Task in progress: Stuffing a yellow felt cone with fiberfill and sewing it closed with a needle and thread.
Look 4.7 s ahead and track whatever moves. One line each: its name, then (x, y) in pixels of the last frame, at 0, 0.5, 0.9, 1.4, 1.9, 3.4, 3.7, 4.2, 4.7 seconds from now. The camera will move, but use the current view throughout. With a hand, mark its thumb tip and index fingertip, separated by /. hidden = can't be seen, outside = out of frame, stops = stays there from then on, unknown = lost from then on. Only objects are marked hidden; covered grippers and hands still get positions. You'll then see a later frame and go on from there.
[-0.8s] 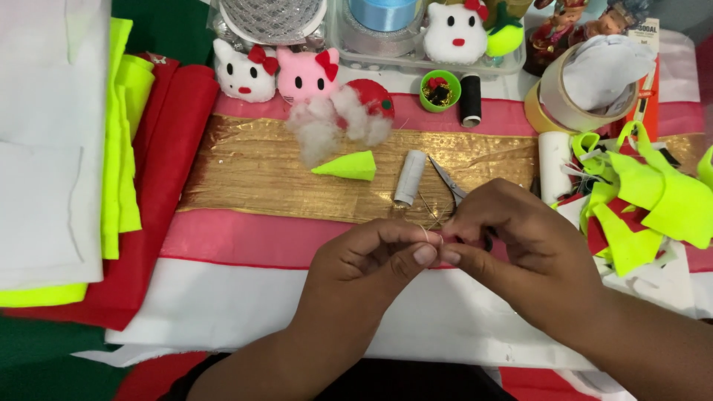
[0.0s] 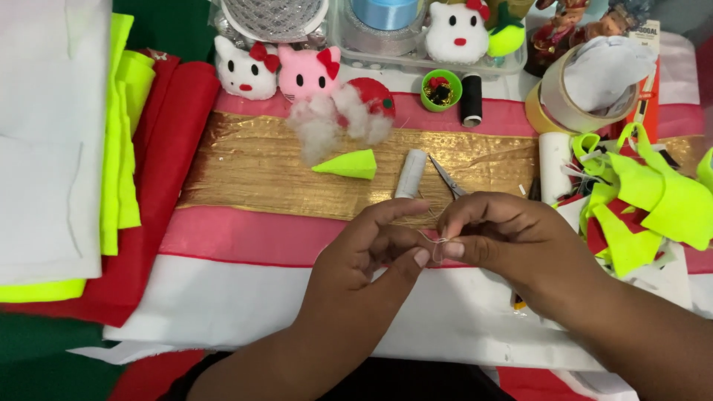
white sewing thread: (436, 241) (444, 250) (436, 254) (448, 254) (447, 257) (478, 248) stops
left hand: (425, 252)/(422, 206) (441, 261)/(445, 247) (430, 253)/(436, 244) (429, 252)/(443, 247) (428, 252)/(436, 241) (451, 266)/(450, 244) (459, 274)/(457, 271) (457, 278)/(435, 220) (447, 270)/(455, 268)
right hand: (447, 247)/(449, 245) (452, 259)/(447, 250) (445, 258)/(445, 247) (464, 251)/(457, 221) (450, 259)/(438, 243) (487, 249)/(490, 246) (494, 244)/(491, 240) (488, 250)/(487, 245) (495, 240)/(492, 237)

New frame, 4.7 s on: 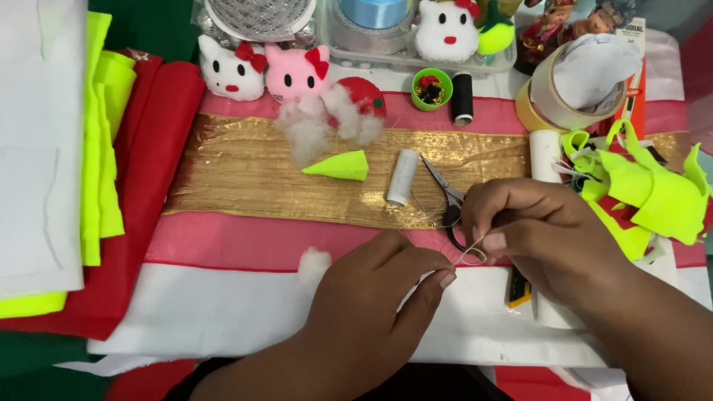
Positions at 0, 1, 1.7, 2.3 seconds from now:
white sewing thread: (469, 251) (483, 234) (468, 249) (443, 240)
left hand: (439, 273)/(446, 271) (442, 282)/(450, 281) (436, 275)/(432, 216) (392, 254)/(413, 206)
right hand: (486, 242)/(483, 239) (517, 204)/(514, 202) (477, 250)/(475, 244) (474, 257)/(477, 257)

